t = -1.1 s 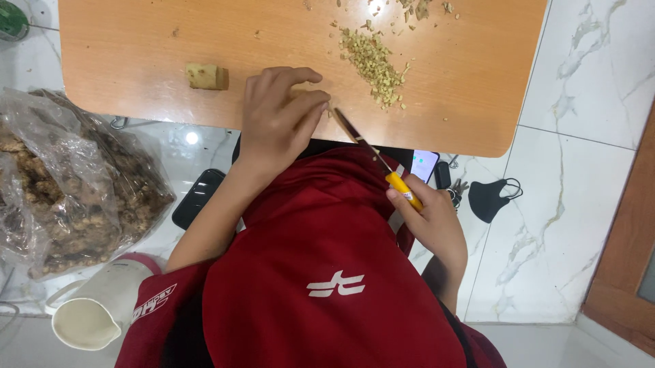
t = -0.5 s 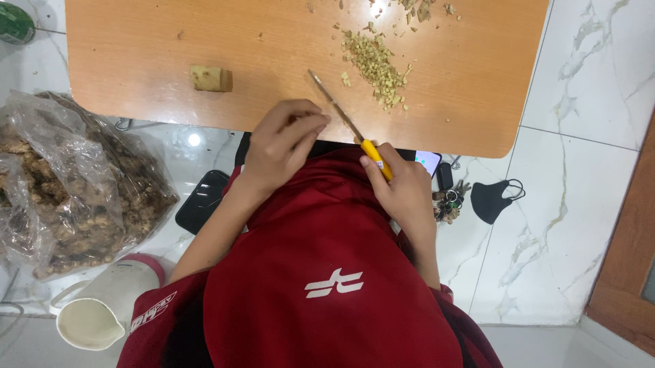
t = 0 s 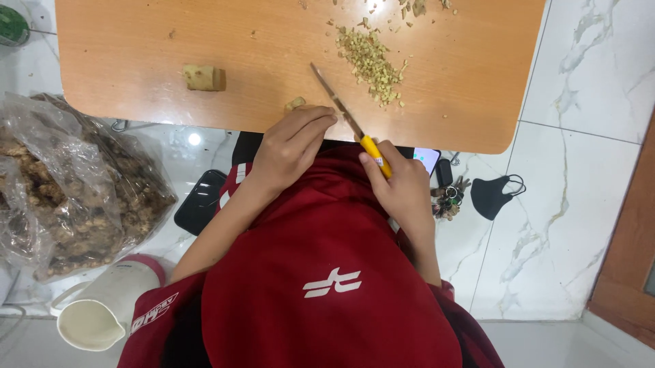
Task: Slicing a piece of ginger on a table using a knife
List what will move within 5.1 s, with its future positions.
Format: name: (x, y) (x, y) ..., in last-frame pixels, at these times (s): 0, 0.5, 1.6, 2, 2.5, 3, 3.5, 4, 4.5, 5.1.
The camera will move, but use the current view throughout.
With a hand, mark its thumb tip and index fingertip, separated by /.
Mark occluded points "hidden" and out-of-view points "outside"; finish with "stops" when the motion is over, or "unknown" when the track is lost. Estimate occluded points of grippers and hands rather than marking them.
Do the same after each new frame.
yellow-handled knife: (353, 123) (375, 133) (358, 133) (349, 125) (351, 130) (349, 128) (352, 124) (345, 122) (341, 117) (337, 113)
left hand: (324, 122)/(336, 120) (328, 118)/(339, 103) (335, 113)/(332, 106) stops
right hand: (361, 156)/(369, 164) (382, 165)/(384, 175) (367, 167)/(371, 165) (359, 158)/(365, 159) (362, 167)/(367, 164) (359, 163)/(364, 162) (360, 157)/(365, 160) (355, 158)/(361, 160) (349, 149)/(358, 151) (344, 147)/(354, 146)

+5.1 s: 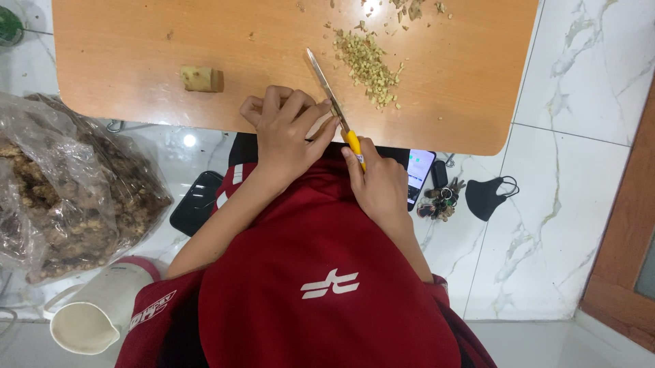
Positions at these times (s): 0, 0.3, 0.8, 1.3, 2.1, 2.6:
yellow-handled knife: (339, 114) (360, 124) (349, 121) (346, 122) stops
left hand: (336, 113)/(334, 107) (326, 105)/(331, 98) (323, 103)/(329, 99) (322, 103)/(329, 104) (324, 104)/(324, 108) (326, 109)/(326, 102)
right hand: (346, 148)/(355, 147) (365, 160)/(371, 165) (359, 156)/(363, 160) (356, 155)/(360, 160) (354, 153)/(359, 156) (351, 155)/(358, 149)

